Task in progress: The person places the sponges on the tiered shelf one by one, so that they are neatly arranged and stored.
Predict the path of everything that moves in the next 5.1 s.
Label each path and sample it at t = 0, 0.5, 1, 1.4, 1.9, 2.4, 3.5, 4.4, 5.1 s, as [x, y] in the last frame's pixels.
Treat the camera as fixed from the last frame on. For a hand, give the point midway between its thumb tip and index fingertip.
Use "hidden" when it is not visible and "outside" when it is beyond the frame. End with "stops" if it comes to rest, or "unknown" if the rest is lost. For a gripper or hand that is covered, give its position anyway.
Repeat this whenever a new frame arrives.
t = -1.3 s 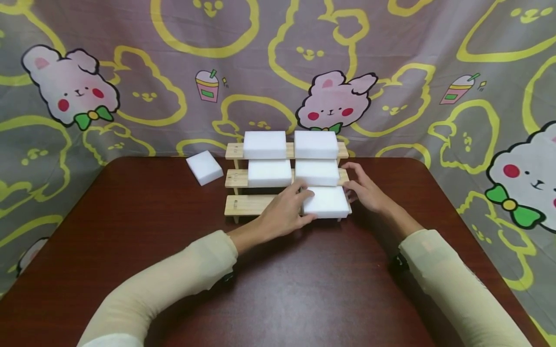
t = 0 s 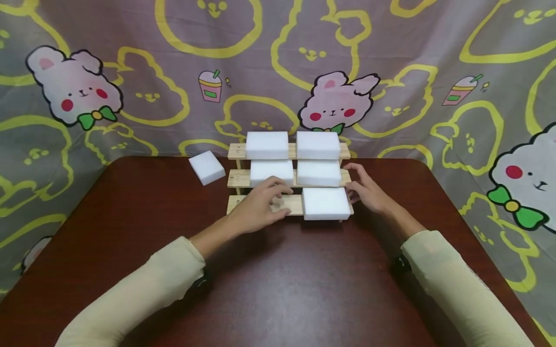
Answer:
white rectangular sponge: [207, 168] [207, 168] [207, 168] [208, 168] [208, 168] [207, 168] [206, 172] [205, 189] [207, 194]
left hand: [292, 203] [250, 184] [213, 171] [204, 169] [202, 166] [200, 167] [201, 169] [203, 187] [196, 194]

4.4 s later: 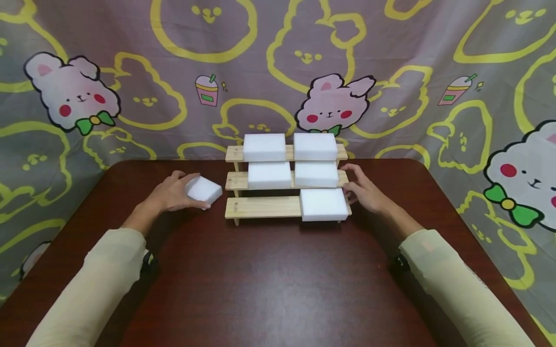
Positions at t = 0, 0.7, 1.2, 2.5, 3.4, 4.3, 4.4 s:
white rectangular sponge: [203, 192] [205, 197] [202, 182] [228, 193] [224, 186] [262, 212] [265, 213]
left hand: [201, 189] [195, 196] [190, 185] [216, 196] [213, 191] [250, 215] [253, 216]

